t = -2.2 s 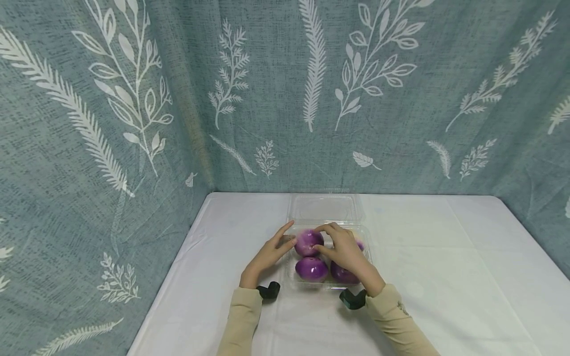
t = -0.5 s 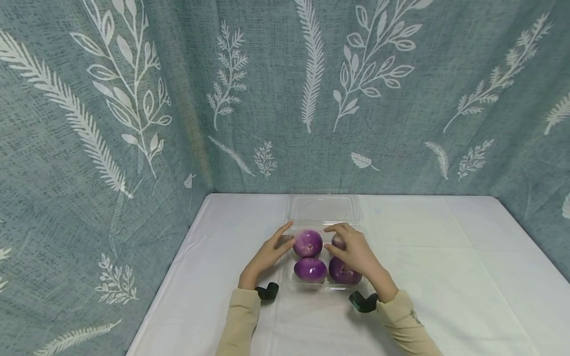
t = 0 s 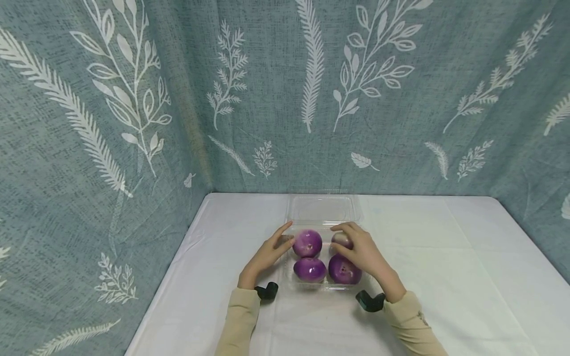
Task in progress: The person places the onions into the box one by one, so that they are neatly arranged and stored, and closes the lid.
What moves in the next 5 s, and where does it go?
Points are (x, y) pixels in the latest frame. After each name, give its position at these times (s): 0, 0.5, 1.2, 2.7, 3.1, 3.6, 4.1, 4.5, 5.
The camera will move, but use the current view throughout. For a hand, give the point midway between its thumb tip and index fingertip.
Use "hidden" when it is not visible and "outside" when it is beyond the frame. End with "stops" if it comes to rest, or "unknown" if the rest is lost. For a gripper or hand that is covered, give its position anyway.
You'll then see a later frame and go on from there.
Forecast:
right hand: (319, 236) (327, 232) (337, 232) (342, 233) stops

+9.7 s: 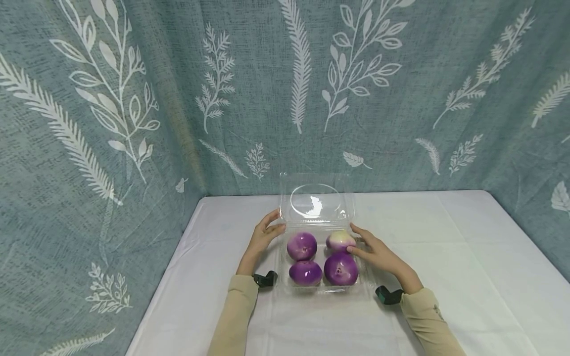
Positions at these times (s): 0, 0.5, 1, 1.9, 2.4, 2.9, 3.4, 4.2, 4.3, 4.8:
right hand: (337, 234) (337, 234) (338, 234) (340, 228) (342, 224) (345, 221) (343, 217) stops

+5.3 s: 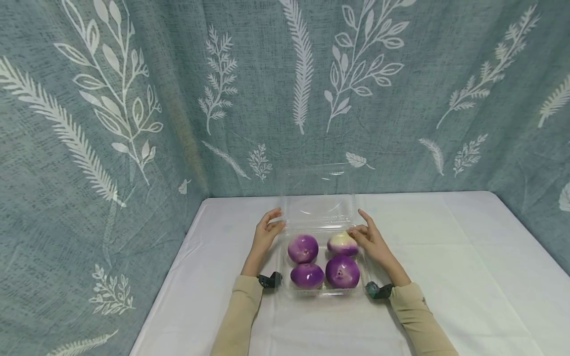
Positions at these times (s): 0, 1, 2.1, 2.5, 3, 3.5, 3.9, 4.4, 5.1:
left hand: (272, 214) (271, 206) (270, 196) (270, 193) stops

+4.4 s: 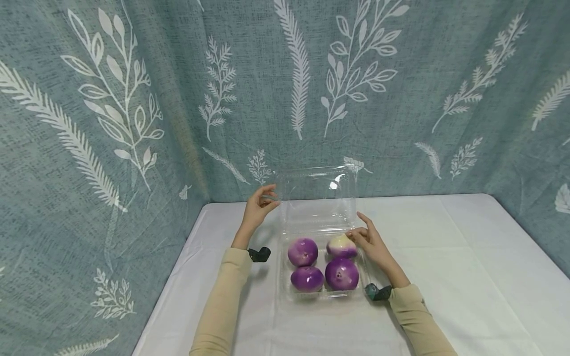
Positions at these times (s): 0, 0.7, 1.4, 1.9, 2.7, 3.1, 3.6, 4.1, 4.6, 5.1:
left hand: (267, 193) (268, 193) (268, 194) (268, 195) (267, 200) (266, 202) (266, 206) (265, 210) (265, 213) (265, 215)
right hand: (343, 220) (344, 218) (345, 213) (349, 201) (351, 194) (351, 198) (352, 204) (353, 210) (355, 215) (355, 219)

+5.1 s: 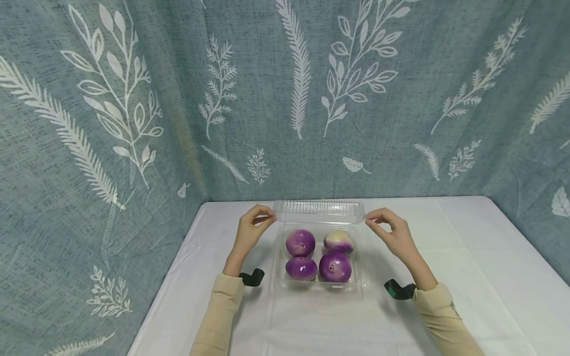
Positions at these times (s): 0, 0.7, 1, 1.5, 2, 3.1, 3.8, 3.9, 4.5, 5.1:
left hand: (264, 215) (265, 217) (264, 217) (261, 220) (260, 227) (259, 238) (261, 245) (261, 246) (262, 253) (263, 261)
right hand: (354, 219) (354, 219) (355, 219) (356, 224) (356, 232) (355, 247) (355, 252) (355, 254) (355, 262) (353, 268)

